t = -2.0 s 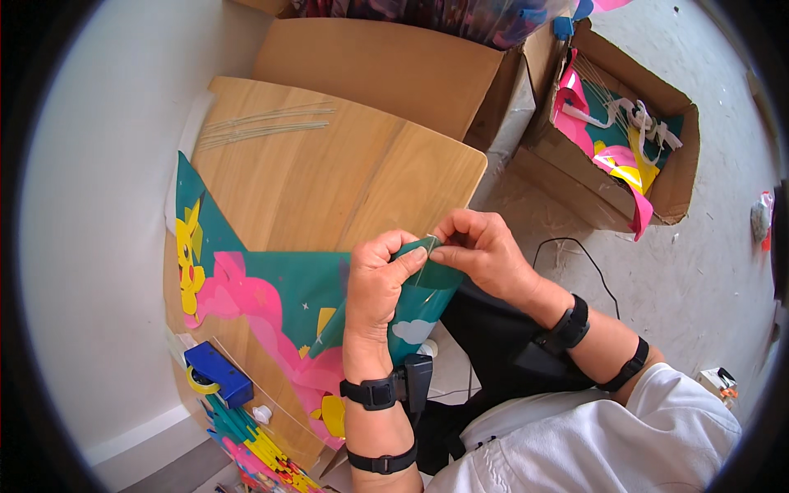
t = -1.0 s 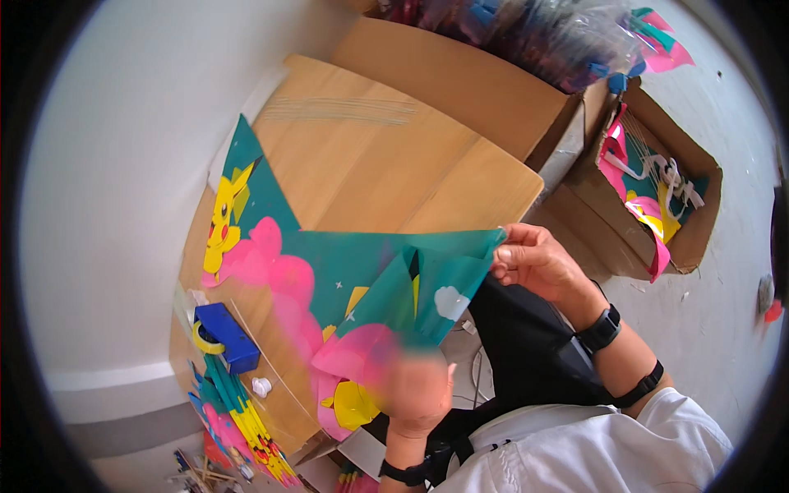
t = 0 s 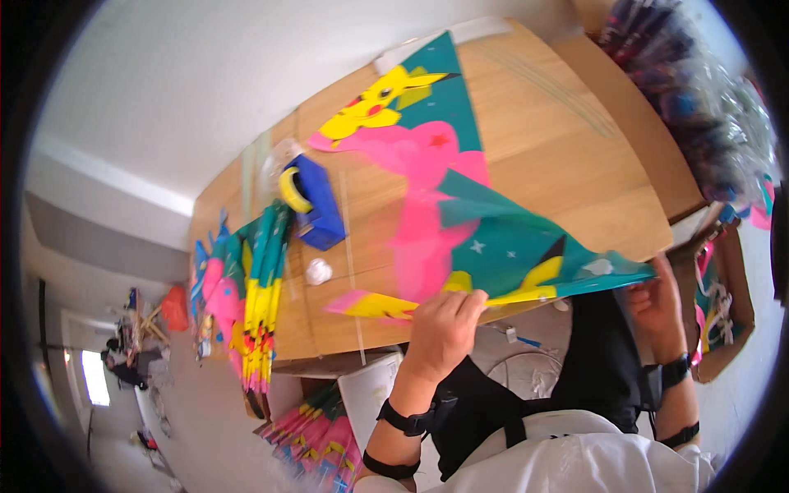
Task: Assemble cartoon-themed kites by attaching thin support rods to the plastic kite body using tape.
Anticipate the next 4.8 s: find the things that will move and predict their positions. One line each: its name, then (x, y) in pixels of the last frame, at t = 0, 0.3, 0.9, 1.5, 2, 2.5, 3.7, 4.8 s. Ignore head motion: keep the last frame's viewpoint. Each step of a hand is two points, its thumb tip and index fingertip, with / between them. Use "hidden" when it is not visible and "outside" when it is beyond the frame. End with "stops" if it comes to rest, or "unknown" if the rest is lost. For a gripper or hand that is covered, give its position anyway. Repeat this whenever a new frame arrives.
teal and pink Pikachu kite: (475, 253) (327, 240) (228, 279) stops
teal and pink Pikachu kite: (413, 111) (413, 111) (413, 111) (413, 111) (413, 111) (413, 111) (464, 216) (491, 258)
left hand: (471, 307)/(476, 300) (270, 286)/(260, 270) (245, 305)/(244, 295) (318, 277)/(315, 277) (418, 205)/(412, 205) (467, 178)/(467, 180) (534, 322)/(527, 322) (484, 252)/(474, 246)
right hand: (656, 255)/(640, 268) (634, 250)/(625, 258) (583, 270)/(580, 273) (575, 270)/(575, 275) (566, 278)/(566, 284) (549, 283)/(548, 292) (548, 310)/(549, 322) (543, 352)/(540, 348)

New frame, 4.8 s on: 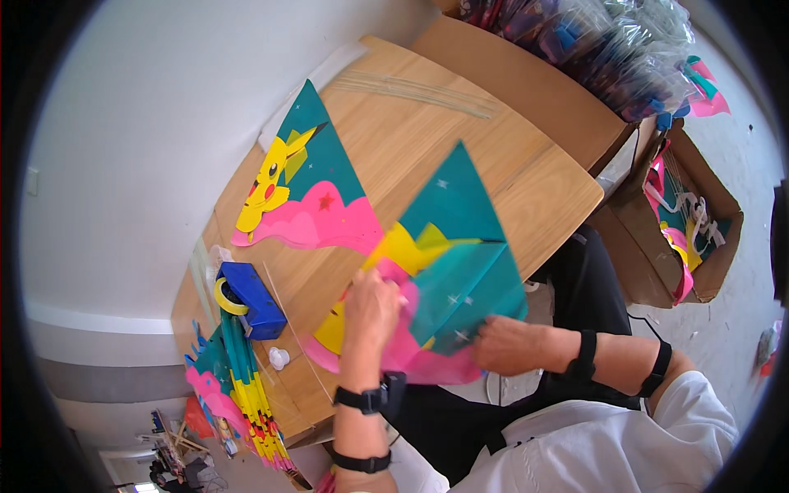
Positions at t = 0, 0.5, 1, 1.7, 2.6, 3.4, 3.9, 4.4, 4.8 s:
teal and pink Pikachu kite: (425, 283) (422, 274) (434, 262) (429, 274) stops
left hand: (397, 296)/(386, 294) (331, 200)/(320, 195) (519, 208)/(517, 169) (493, 198)/(485, 154) (404, 335)/(382, 304) (377, 339)/(348, 316) (350, 345)/(318, 328) (401, 337)/(365, 312) (400, 342)/(361, 320)
right hand: (499, 363)/(495, 359) (515, 362)/(506, 360) (516, 253)/(524, 219) (509, 270)/(533, 216) (460, 363)/(437, 337) (443, 387)/(401, 352) (441, 387)/(400, 354) (494, 251)/(501, 195) (505, 128)/(507, 118)

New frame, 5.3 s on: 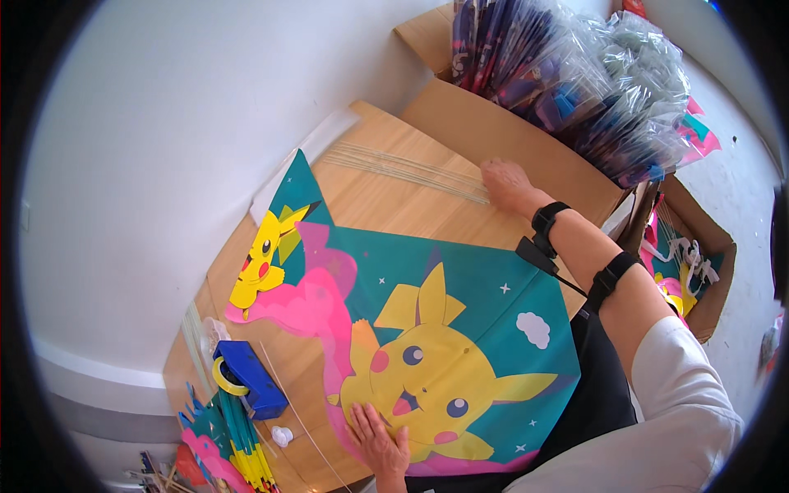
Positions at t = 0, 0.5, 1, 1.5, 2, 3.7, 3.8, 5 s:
teal and pink Pikachu kite: (429, 367) (429, 367) (429, 367) (429, 367) (429, 367) (429, 367) (429, 367) (409, 368)
thin support rod: hidden (371, 275) (476, 322) (486, 335) (486, 335) (473, 344) (472, 345) (453, 365)
left hand: (407, 426)/(366, 407) (406, 411)/(374, 394) (420, 408)/(418, 396) (416, 397)/(416, 393) (416, 395)/(416, 392) (455, 363)/(447, 349) (453, 367)/(444, 352) (391, 455)/(375, 435)
right hand: (494, 181)/(491, 176) (498, 333)/(501, 331) (495, 401)/(499, 396) (521, 326)/(522, 297) (518, 323)/(522, 290) (518, 323)/(522, 288) (518, 322)/(522, 288) (523, 311)/(527, 274)

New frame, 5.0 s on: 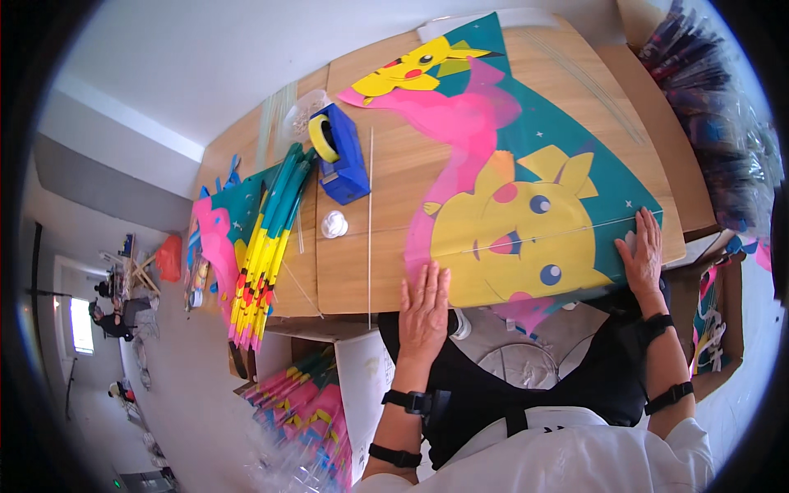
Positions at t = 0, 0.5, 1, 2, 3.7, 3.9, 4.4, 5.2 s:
long thin white rod: (370, 228) (369, 239) (409, 265) (382, 295) (377, 215) stops
left hand: (440, 304)/(445, 271) (367, 271)/(356, 270) (418, 331)/(417, 333) (328, 169)/(326, 174) (411, 428)/(407, 430) (413, 428)/(410, 432) (415, 427)/(413, 432) (384, 418)/(385, 415)
right hand: (622, 241)/(641, 214) (631, 237)/(642, 212) (410, 301)/(413, 309) (396, 331)/(403, 343) (343, 177)/(350, 180) (345, 183)/(349, 185) (344, 186)/(349, 191) (553, 185)/(563, 187)

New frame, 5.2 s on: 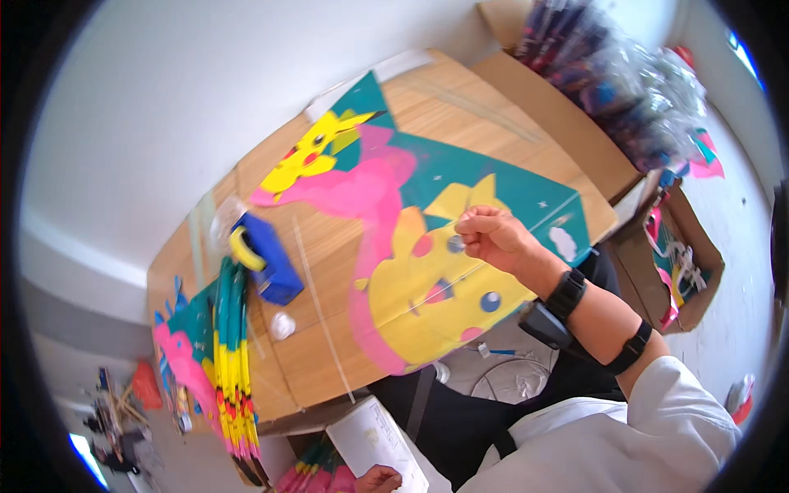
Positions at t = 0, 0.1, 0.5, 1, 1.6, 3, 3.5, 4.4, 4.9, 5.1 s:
teal and pink Pikachu kite: (459, 253) (459, 253) (459, 253) (459, 253) (459, 253) (459, 253) (459, 253) (486, 239) (491, 217) (491, 214)
thin support rod: (496, 261) (496, 261) (496, 261) (496, 261) (496, 261) (496, 261) (496, 261) (528, 230) (545, 213) (544, 213)
strip of clear tape: (425, 370) (448, 362) (500, 277) (496, 254) (496, 257) (502, 253) (507, 248) (533, 225) (547, 212) (546, 212)
left hand: (398, 479)/(397, 476) (389, 467)/(389, 463) (377, 367)/(377, 364) (371, 323)/(371, 320) (382, 320)/(382, 318) (390, 324)/(381, 328) (444, 324)/(418, 295) (568, 190)/(570, 177) (571, 188)/(577, 182) (570, 188)/(575, 184)
right hand: (460, 225)/(470, 222) (516, 222)/(524, 222) (582, 207)/(588, 211) (578, 197)/(584, 198) (585, 196)/(588, 197) (583, 192)/(588, 194) (581, 195)/(585, 198) (576, 196)/(577, 196) stops

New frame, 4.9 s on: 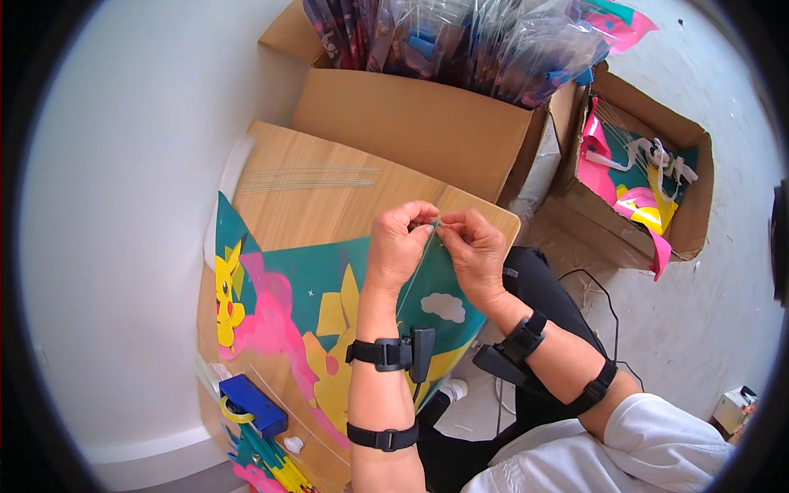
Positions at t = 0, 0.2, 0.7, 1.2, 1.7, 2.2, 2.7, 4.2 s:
teal and pink Pikachu kite: (351, 333) (350, 329) (349, 330) (350, 332) (367, 366) (352, 359) (345, 342) (359, 350)
thin support rod: (411, 283) (409, 286) (409, 291) (422, 273) (400, 351) hidden hidden hidden
strip of clear tape: (411, 283) (409, 286) (409, 291) (404, 324) (399, 353) hidden hidden hidden
left hand: (430, 227)/(435, 213) (430, 228)/(436, 214) (432, 231)/(428, 231) (404, 245)/(394, 243) (457, 415)/(416, 404) (324, 413)/(317, 405) (300, 322)/(300, 321) (262, 421)/(262, 422)
right hand: (442, 228)/(447, 224) (445, 229)/(444, 223) (443, 229)/(447, 232) (429, 232)/(444, 249) (455, 357)/(441, 371) (462, 297)/(446, 264) (419, 281)/(423, 291) (418, 240)/(441, 252)

